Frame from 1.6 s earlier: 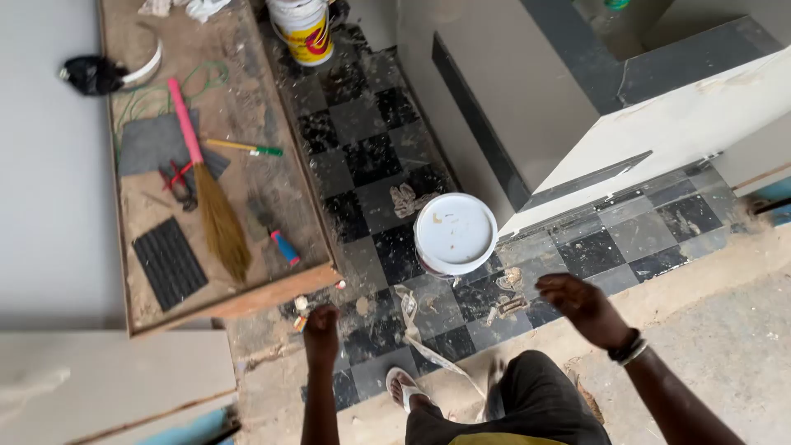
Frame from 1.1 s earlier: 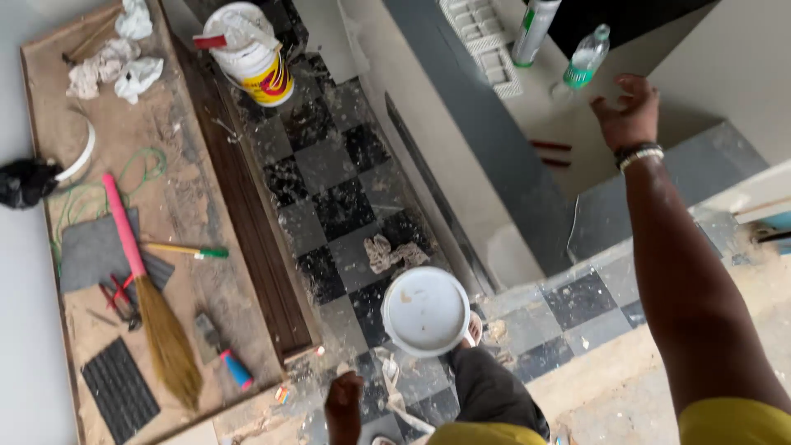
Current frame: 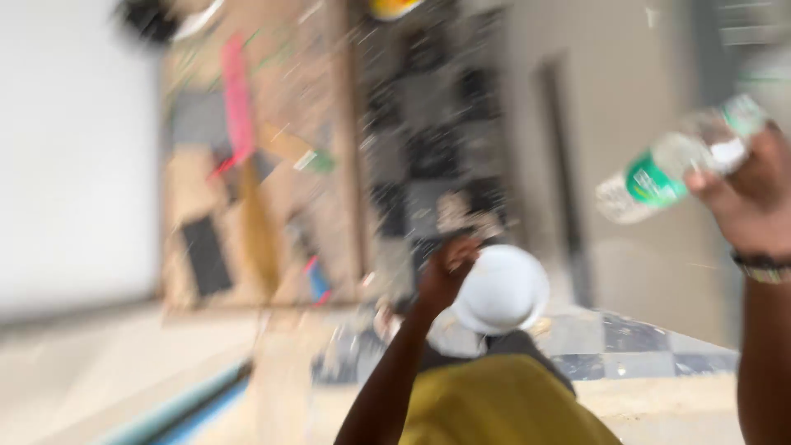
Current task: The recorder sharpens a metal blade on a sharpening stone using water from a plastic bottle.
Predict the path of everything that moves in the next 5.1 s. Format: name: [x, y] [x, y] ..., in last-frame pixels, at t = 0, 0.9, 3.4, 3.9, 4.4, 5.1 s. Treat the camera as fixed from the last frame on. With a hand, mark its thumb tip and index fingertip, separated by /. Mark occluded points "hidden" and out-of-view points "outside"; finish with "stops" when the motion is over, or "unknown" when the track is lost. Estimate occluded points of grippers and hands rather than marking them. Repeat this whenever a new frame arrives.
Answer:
clear plastic water bottle with green label: [674, 167] [346, 153] hidden [316, 159] [307, 184] [307, 184]
chisel with blue and pink handle: [309, 262] [309, 262] [309, 262] [318, 244] [316, 281] [305, 269]
grey rectangular sharpening stone: [301, 175] [301, 175] [301, 175] [301, 175] [301, 175] [328, 242]
left hand: [474, 257]/[473, 242] [375, 301]/[375, 307] [437, 243]/[435, 239] [336, 249]/[316, 256] [335, 289]/[330, 287] [316, 280]/[312, 277]
right hand: [693, 176]/[715, 143] [358, 160]/[354, 131] unknown

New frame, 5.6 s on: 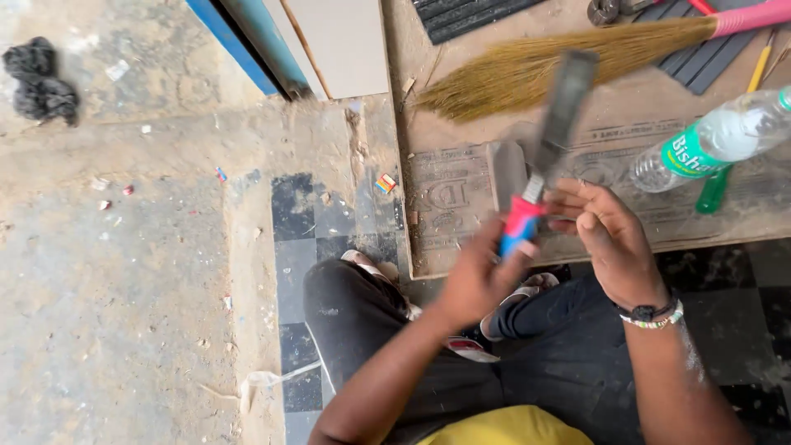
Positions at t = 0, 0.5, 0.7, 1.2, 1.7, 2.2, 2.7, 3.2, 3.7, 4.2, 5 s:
clear plastic water bottle with green label: [711, 142] [711, 142] [711, 142] [711, 142] [711, 142] [711, 142] [735, 135] [607, 164] [590, 171] [587, 167] [583, 167]
chisel with blue and pink handle: [538, 179] [460, 115] [451, 147] [470, 152] [460, 136] [476, 139] stops
grey rectangular sharpening stone: [509, 177] [509, 173] [527, 181] [519, 194] [527, 170] [506, 175] [509, 181] stops
left hand: [530, 246]/[528, 226] [482, 167]/[481, 156] [459, 172]/[461, 166] [462, 180]/[463, 178] [458, 169]/[461, 171] [472, 171]/[469, 164] [478, 175]/[479, 166] stops
right hand: [588, 212]/[562, 195] [494, 215]/[527, 159] [535, 199]/[529, 171] [530, 208]/[539, 189] [536, 194]/[554, 163] [496, 210]/[507, 195] [685, 154]/[759, 113] [606, 197]/[605, 131] [592, 202]/[579, 143] [594, 198]/[571, 142] [595, 194]/[568, 142]

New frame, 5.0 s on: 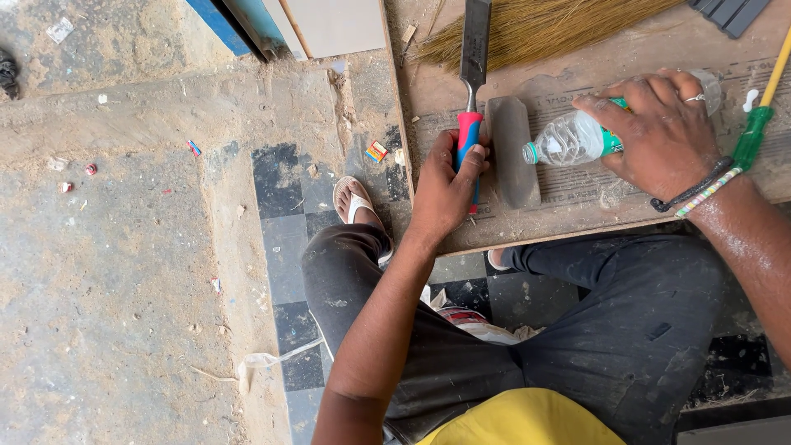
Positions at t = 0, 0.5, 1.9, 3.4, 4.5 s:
clear plastic water bottle with green label: [599, 131] [600, 131] [599, 130] [750, 42] [750, 42]
chisel with blue and pink handle: [471, 105] [472, 106] [471, 108] [475, 91] [686, 220]
left hand: [480, 148]/[478, 143] [481, 149]/[478, 144] [481, 150]/[477, 144] [483, 135]/[491, 132] [575, 300]/[550, 226]
right hand: [610, 160]/[582, 103] [611, 162]/[583, 106] [609, 159]/[582, 107] [735, 152]/[776, 129] [563, 232]/[549, 182]

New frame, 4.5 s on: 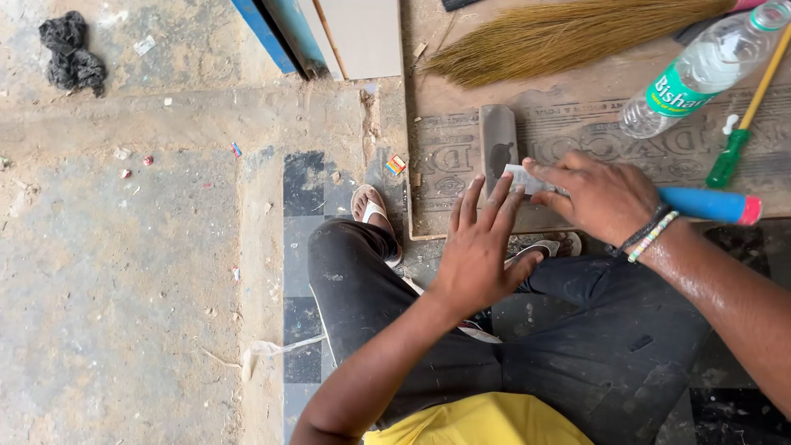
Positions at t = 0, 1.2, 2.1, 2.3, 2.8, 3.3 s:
chisel with blue and pink handle: [643, 198] [631, 151] [634, 130] [643, 149] outside outside
left hand: [540, 259]/[519, 187] [542, 235]/[509, 143] [546, 209]/[514, 118] [549, 215]/[522, 121] [521, 164]/[500, 128] [497, 175]/[487, 157]
right hand: [538, 206]/[529, 165] [527, 164]/[516, 140] [528, 141]/[518, 118] [532, 147]/[518, 118] outside outside

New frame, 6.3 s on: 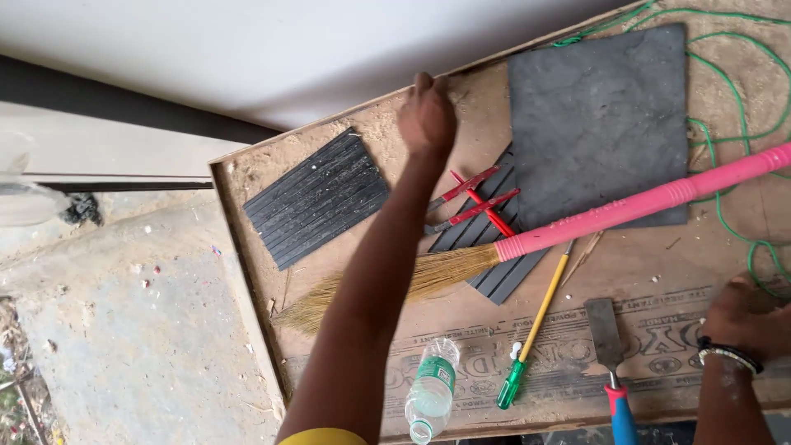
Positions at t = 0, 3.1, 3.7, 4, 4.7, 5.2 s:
red-handled pincers: [467, 204] hidden [431, 301] [426, 299] [430, 296] [430, 308]
left hand: [437, 96]/[448, 89] [325, 334]/[327, 331] [338, 334]/[339, 332] stops

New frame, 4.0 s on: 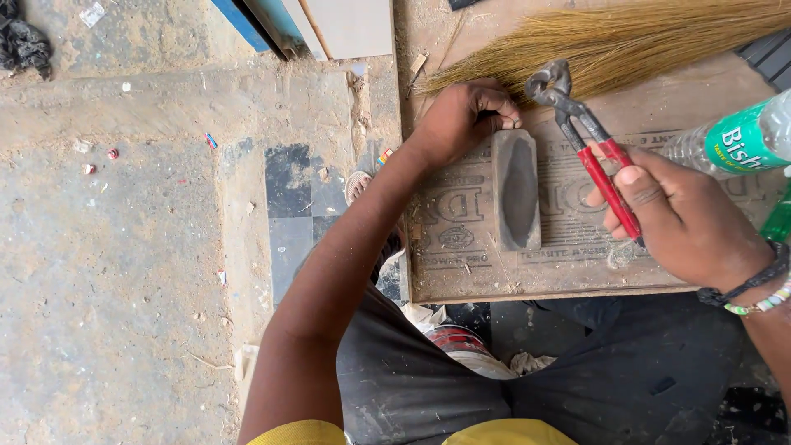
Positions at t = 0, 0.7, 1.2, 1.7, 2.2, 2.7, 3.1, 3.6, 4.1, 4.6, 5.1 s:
red-handled pincers: [583, 138] [606, 121] [576, 159] [578, 144] [594, 125] [571, 154] [578, 151] [606, 127] [573, 153] [578, 158] [600, 131]
right hand: [621, 176]/[596, 156] [632, 170]/[607, 148] [610, 184]/[598, 181] [612, 187]/[597, 176] [620, 169]/[601, 153] [614, 182]/[599, 180] [614, 186]/[599, 174] [631, 168]/[610, 156] [610, 184]/[601, 187] [614, 190]/[604, 183] [623, 173]/[608, 163]

